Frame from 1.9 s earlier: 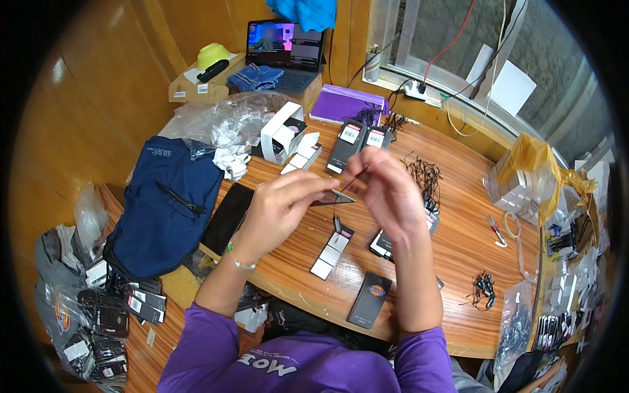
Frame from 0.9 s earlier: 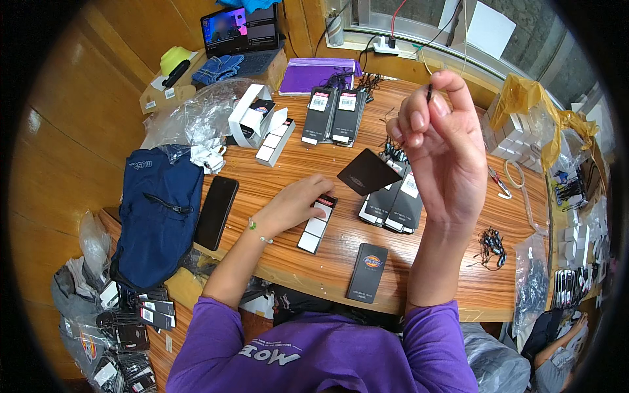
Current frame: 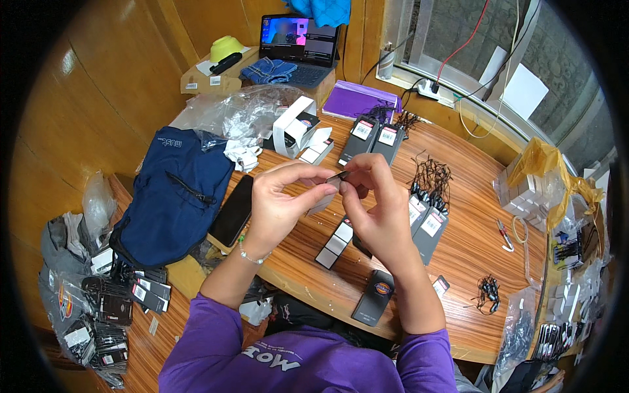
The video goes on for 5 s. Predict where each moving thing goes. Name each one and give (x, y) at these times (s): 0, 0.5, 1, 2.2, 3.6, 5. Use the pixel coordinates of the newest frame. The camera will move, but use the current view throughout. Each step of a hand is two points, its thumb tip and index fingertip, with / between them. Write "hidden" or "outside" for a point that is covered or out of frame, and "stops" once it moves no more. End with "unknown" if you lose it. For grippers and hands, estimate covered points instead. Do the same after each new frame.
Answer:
black hang tag with barcode label: (363, 246) (336, 231) (311, 217) (338, 209) (345, 232) (354, 227)
black string fastener: hidden hidden (337, 188) (360, 192) (334, 194) (332, 165)
narrow white-paneled tag: (325, 193) (327, 198) (287, 160) (350, 198) (342, 235) (337, 227)
left hand: (331, 189)/(329, 172) (332, 188)/(331, 175) (326, 202)/(337, 194) (337, 195)/(337, 182) (327, 197)/(327, 200) (328, 167)/(319, 144)
right hand: (347, 185)/(352, 168) (348, 182)/(353, 163) (344, 179)/(337, 174) (381, 161)/(379, 156) (342, 199)/(353, 187) (341, 171)/(334, 190)

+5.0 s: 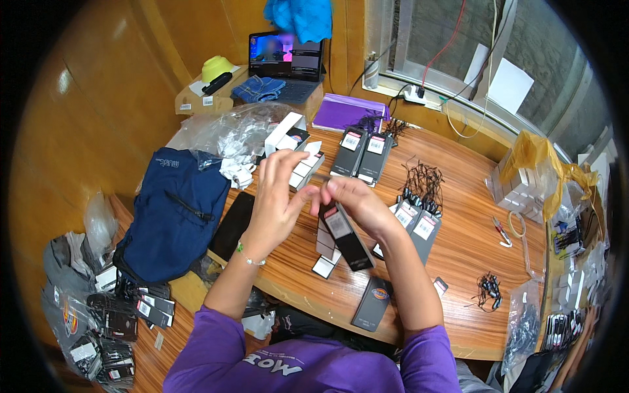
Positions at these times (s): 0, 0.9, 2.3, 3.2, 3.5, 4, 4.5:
black hang tag with barcode label: (346, 236) (386, 213) (399, 230) stops
black string fastener: (320, 178) (403, 154) (415, 188) hidden hidden hidden hidden
narrow white-paneled tag: (325, 236) (364, 239) hidden hidden hidden hidden hidden
black logo hang tag: (372, 305) (372, 305) (372, 305) (372, 300) (370, 300) (383, 314) (382, 300)
small barcode tag: (439, 287) (439, 287) hidden (437, 290) (442, 291) (386, 308) (384, 292)
left hand: (316, 180)/(305, 158) (379, 200)/(382, 166) (378, 252)/(390, 228) (368, 292)/(371, 277) (369, 283)/(374, 275) (381, 301)/(387, 290) (378, 286)/(384, 275)
right hand: (328, 182)/(324, 201) (411, 136)/(400, 141) (438, 155)/(451, 149) (438, 292)/(448, 288) (446, 290)/(454, 288) (426, 300)/(436, 293) (509, 286)/(509, 285)

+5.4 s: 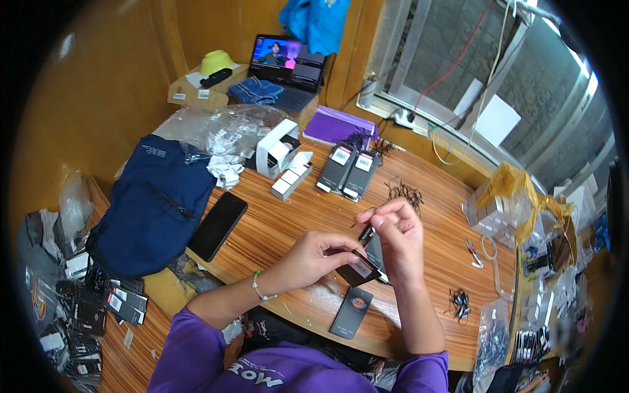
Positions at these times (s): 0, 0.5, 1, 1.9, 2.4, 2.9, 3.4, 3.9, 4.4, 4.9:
black logo hang tag: (358, 269) (334, 226) (316, 195) (323, 196) (322, 199) (301, 186) (344, 242) (389, 227) (349, 246) (337, 251)
small barcode tag: (362, 265) (336, 219) (316, 193) (322, 195) (322, 200) (333, 216) (343, 232) hidden hidden hidden
black string fastener: (367, 234) (374, 209) (327, 213) (316, 233) (314, 237) (319, 228) (359, 215) (416, 201) (341, 249) (328, 226)
narrow white-paneled tag: (314, 261) (314, 261) (314, 261) (314, 261) (314, 261) (314, 261) (314, 261) (314, 258) (322, 214) (316, 212)
left hand: (356, 259)/(363, 256) (329, 214)/(336, 206) (308, 195)/(310, 180) (316, 209)/(317, 190) (316, 209)/(322, 196) (307, 209)/(317, 207) (332, 227)/(339, 207) (313, 258)/(325, 233) (314, 202)/(309, 187) (314, 209)/(312, 196)
right hand: (377, 218)/(380, 213) (430, 184)/(433, 173) (337, 205)/(342, 191) (331, 199)/(336, 194) (327, 199)/(335, 189) (327, 207)/(326, 204) (409, 173)/(402, 171) (443, 184)/(440, 163) (347, 210)/(350, 192) (334, 207)/(343, 191)

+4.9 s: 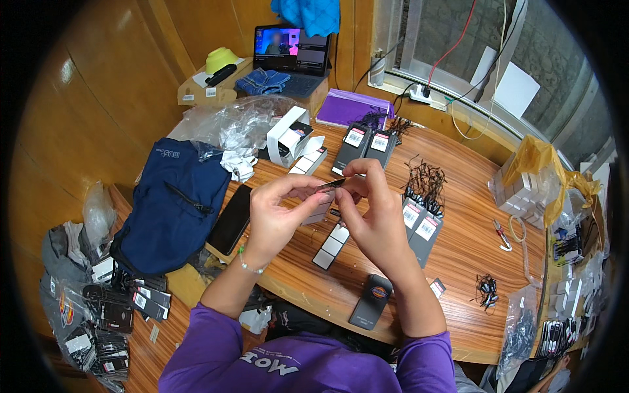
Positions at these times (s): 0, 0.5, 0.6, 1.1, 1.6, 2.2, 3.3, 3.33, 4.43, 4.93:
black logo hang tag: (342, 240) (331, 245) (325, 225) (344, 217) (366, 242) (327, 225) (343, 234) (340, 234) (346, 208) (422, 240)
small barcode tag: hidden hidden hidden (344, 212) hidden hidden hidden hidden (355, 199) (435, 232)
black string fastener: (335, 213) (335, 215) (328, 205) (358, 210) (347, 219) (312, 185) (331, 207) (330, 208) (356, 169) (467, 192)
narrow white-paneled tag: (319, 198) (326, 185) (290, 170) (348, 201) (375, 247) (323, 231) (342, 237) (340, 237) (369, 240) (422, 272)
left hand: (322, 196)/(319, 182) (320, 200)/(325, 189) (315, 200)/(325, 189) (329, 205)/(331, 199) (353, 230)/(348, 208) (318, 190)/(320, 170) (324, 211)/(322, 200) (324, 212)/(321, 201) (341, 195)/(335, 170) (425, 225)/(429, 209)
right hand: (341, 193)/(349, 174) (339, 192)/(341, 177) (338, 189)/(336, 190) (421, 149)/(411, 147) (415, 155)/(406, 158) (342, 188)/(343, 182) (341, 200)/(334, 184) (341, 201)/(333, 184) (361, 155)/(349, 171) (489, 158)/(482, 161)

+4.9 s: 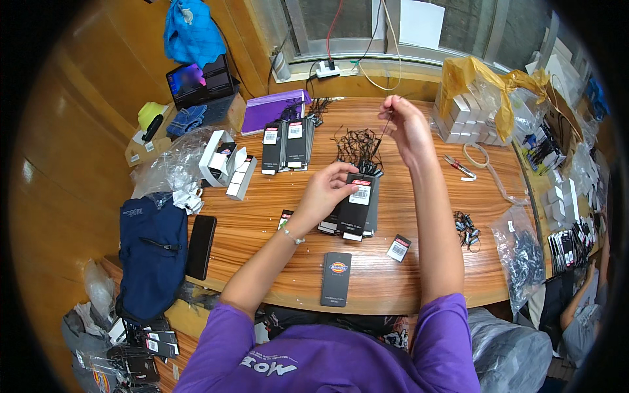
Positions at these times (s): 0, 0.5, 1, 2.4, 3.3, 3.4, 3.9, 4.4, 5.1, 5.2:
black string fastener: (379, 140) (366, 149) (370, 160) hidden hidden hidden hidden hidden hidden hidden
black logo hang tag: (335, 279) (335, 279) (335, 278) (329, 269) (319, 253) (313, 243) (247, 220) (251, 215) (223, 188) (224, 189)
small barcode tag: (398, 248) (398, 248) (398, 246) (327, 266) (318, 251) (312, 242) (246, 219) (249, 210) (221, 184) (222, 185)
black string fastener: hidden hidden hidden hidden (455, 187) (412, 189) (239, 196) (232, 179) (242, 215) (239, 221)
left hand: (356, 189)/(355, 173) (356, 205)/(354, 185) (335, 284)/(337, 251) (318, 263)/(319, 245) (311, 250)/(313, 238) (306, 243)/(308, 232) (251, 216)/(252, 206) (246, 204)/(246, 193) (222, 186)/(217, 181) (224, 187)/(218, 182)
right hand: (394, 98)/(386, 104) (365, 106)/(366, 115) (397, 244)/(409, 231) (423, 239)/(425, 232) (460, 191)/(457, 185) (417, 195)/(412, 180) (257, 191)/(253, 183) (258, 166)/(255, 155) (237, 189)/(243, 186) (237, 189)/(244, 188)

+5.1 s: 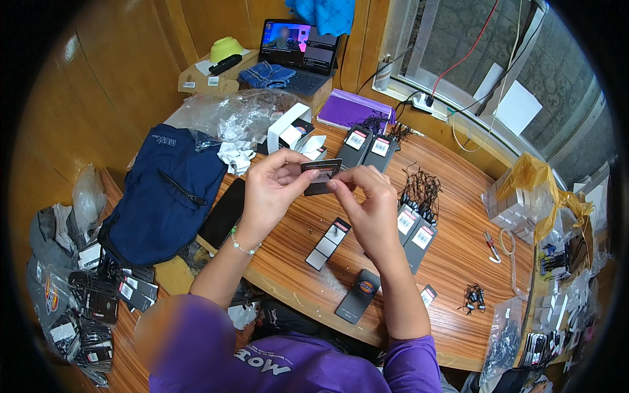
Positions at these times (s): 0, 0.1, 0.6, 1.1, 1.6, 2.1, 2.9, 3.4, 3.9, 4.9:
black logo hang tag: (320, 177) (323, 179) (326, 183) (329, 180) (322, 190) (338, 200) (426, 266) (378, 260) (345, 225) (326, 236)
black string fastener: (325, 214) (318, 218) (336, 224) (335, 226) (334, 219) (339, 228) (432, 228) (377, 214) (343, 195) (339, 204)
narrow white-paneled tag: (328, 244) (328, 244) (328, 244) (328, 244) (328, 244) (328, 244) (329, 241) (337, 198) (333, 200) (326, 174)
left hand: (314, 172)/(310, 163) (317, 175)/(311, 165) (320, 186)/(319, 180) (320, 197)/(319, 188) (316, 189)/(316, 181) (320, 203)/(325, 195) (334, 237)/(345, 213) (327, 178)/(329, 164) (330, 184)/(332, 170) (323, 194)/(330, 183)
right hand: (334, 185)/(340, 185) (333, 185)/(339, 187) (335, 186)/(339, 186) (330, 184)/(331, 190) (330, 186)/(331, 183) (351, 178)/(341, 184) (445, 195)/(441, 178) (376, 188)/(382, 173) (348, 183)/(362, 167) (344, 182)/(344, 165)

